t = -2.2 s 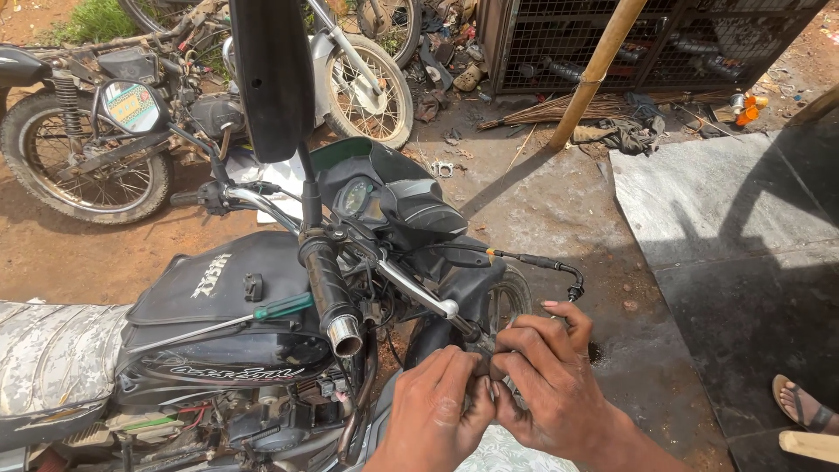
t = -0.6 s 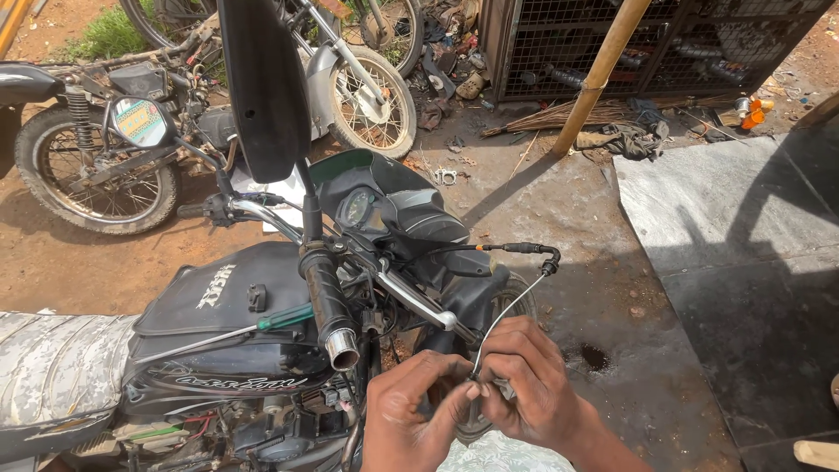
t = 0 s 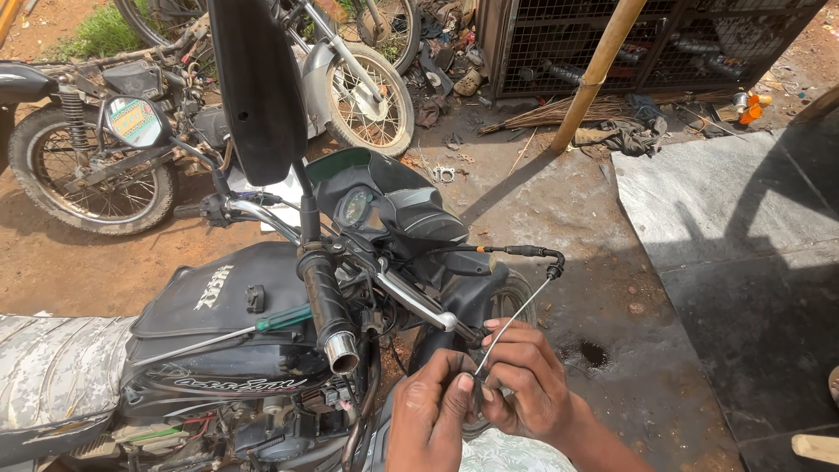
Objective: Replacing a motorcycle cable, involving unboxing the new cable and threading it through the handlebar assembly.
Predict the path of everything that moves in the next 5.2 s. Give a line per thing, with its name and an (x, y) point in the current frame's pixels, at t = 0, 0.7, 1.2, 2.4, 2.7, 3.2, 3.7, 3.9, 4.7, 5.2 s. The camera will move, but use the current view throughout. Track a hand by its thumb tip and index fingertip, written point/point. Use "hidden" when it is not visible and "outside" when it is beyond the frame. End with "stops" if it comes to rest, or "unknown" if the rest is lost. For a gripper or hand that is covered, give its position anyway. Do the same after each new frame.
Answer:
black throttle cable with metal elbow and bare wire end: (557, 257) (552, 273) (549, 282) (542, 282) (550, 276) (549, 266) (548, 263) (542, 264) (539, 265) (536, 261)
left hand: (471, 372)/(471, 380) (472, 371)/(470, 361) (481, 374)/(480, 351) (474, 392)/(476, 373) (488, 402)/(489, 369) (495, 387)/(499, 371) (492, 391)/(490, 374) (487, 397)/(487, 376) (473, 383)/(470, 374) (491, 394)/(485, 379)
right hand: (478, 384)/(491, 375) (488, 372)/(496, 368) (491, 373)/(516, 371) (481, 396)/(491, 379) (496, 392)/(507, 379) (503, 383)/(514, 380) (499, 381)/(511, 373) (496, 388)/(508, 378) (475, 394)/(489, 389) (493, 388)/(511, 380)

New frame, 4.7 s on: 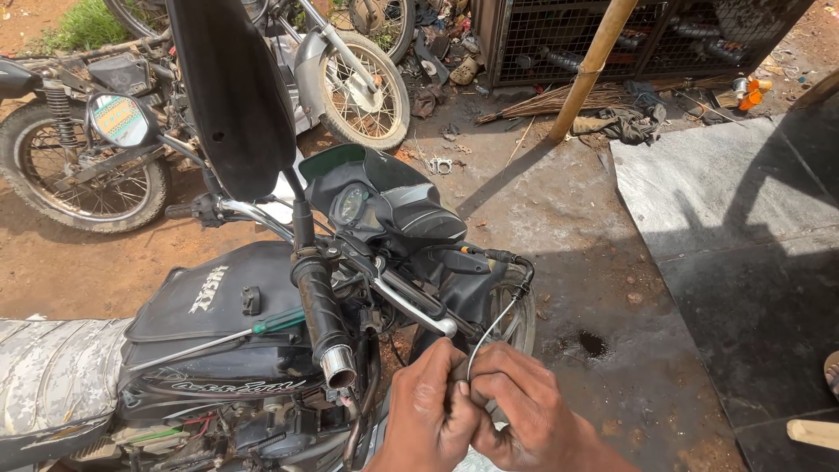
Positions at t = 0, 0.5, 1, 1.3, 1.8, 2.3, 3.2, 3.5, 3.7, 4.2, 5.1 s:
black throttle cable with metal elbow and bare wire end: (526, 264) (522, 261) (531, 263) (526, 259) (522, 259) (592, 213) (592, 231) (506, 344) (428, 401) (409, 435) outside
left hand: (461, 386)/(458, 377) (479, 399)/(472, 384) (482, 400)/(480, 378) (482, 390)/(475, 381) (481, 387)/(474, 389) (460, 371)/(463, 376) (419, 410)/(421, 440) (395, 407)/(408, 429) (368, 406)/(383, 410) (382, 425)/(379, 403) (449, 450)/(430, 416)
right hand: (462, 400)/(477, 393) (480, 393)/(498, 386) (498, 399)/(512, 393) (489, 393)/(506, 387) (483, 396)/(507, 397) (508, 380)/(530, 385) (627, 210)/(593, 207) (520, 330)/(496, 328) (428, 393)/(424, 388) (406, 427)/(405, 407) (472, 450)/(460, 449)

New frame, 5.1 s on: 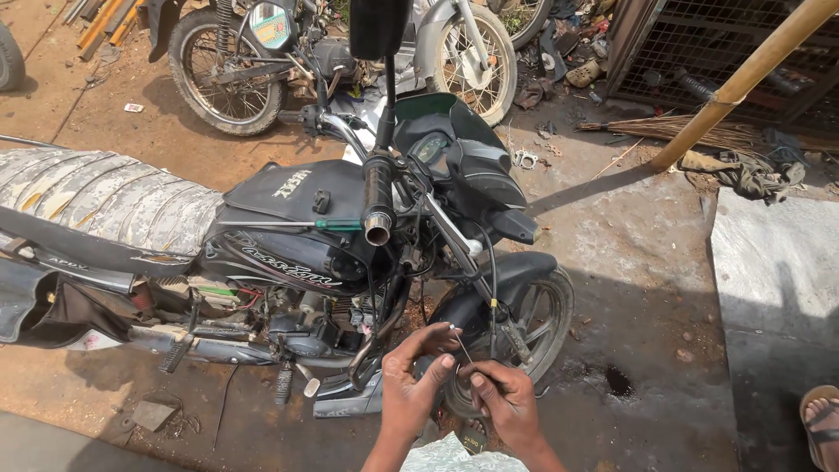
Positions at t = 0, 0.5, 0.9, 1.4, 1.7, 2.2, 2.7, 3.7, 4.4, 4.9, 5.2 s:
black throttle cable with metal elbow and bare wire end: (482, 383) (534, 398) (518, 379) (569, 338) (520, 315) (490, 305) (475, 295) (428, 307) (455, 300) (424, 272) (426, 275)
small black throttle housing: hidden hidden (420, 274) (415, 302) (410, 296) (400, 289) (414, 298) (401, 277) stops
left hand: (456, 355)/(448, 326) (446, 350)/(439, 337) (437, 278)/(403, 258) (431, 302)/(414, 295) (397, 289)/(418, 284) (383, 269)/(405, 278) (395, 271)/(420, 282) (395, 268)/(406, 253) (393, 271)/(408, 252) (388, 268)/(403, 260) (387, 267)/(404, 262)
right hand: (473, 378)/(463, 376) (534, 380)/(511, 371) (516, 406)/(493, 377) (571, 332)/(577, 310) (516, 333)/(512, 301) (466, 297)/(464, 283) (452, 281)/(452, 273) (415, 323)/(427, 288) (447, 325)/(454, 307) (417, 294)/(424, 276) (419, 295)/(427, 275)

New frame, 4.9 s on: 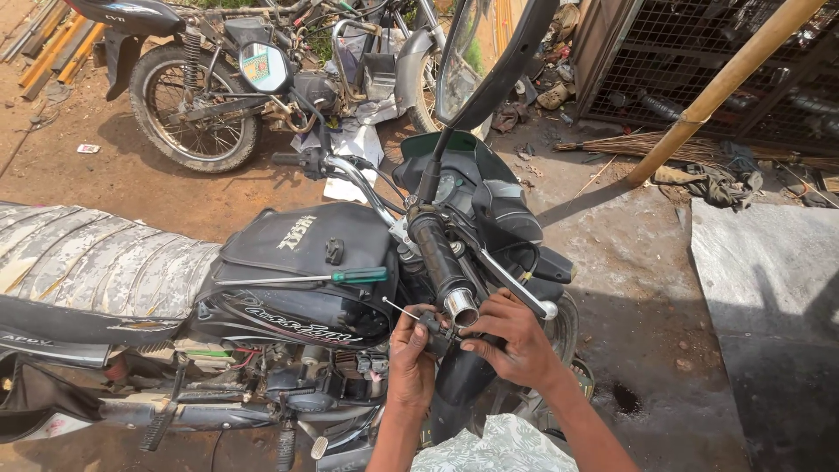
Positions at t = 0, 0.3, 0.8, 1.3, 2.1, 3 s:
left hand: (421, 325)/(431, 312) (419, 323)/(433, 313) (429, 323)/(444, 306) (451, 334)/(451, 316) (450, 335)/(437, 317) (447, 331)/(452, 309)
right hand: (459, 355)/(465, 333) (461, 355)/(467, 331) (467, 346)/(471, 330) (482, 323)/(470, 327) (468, 326)/(477, 331) (479, 336)/(473, 331)

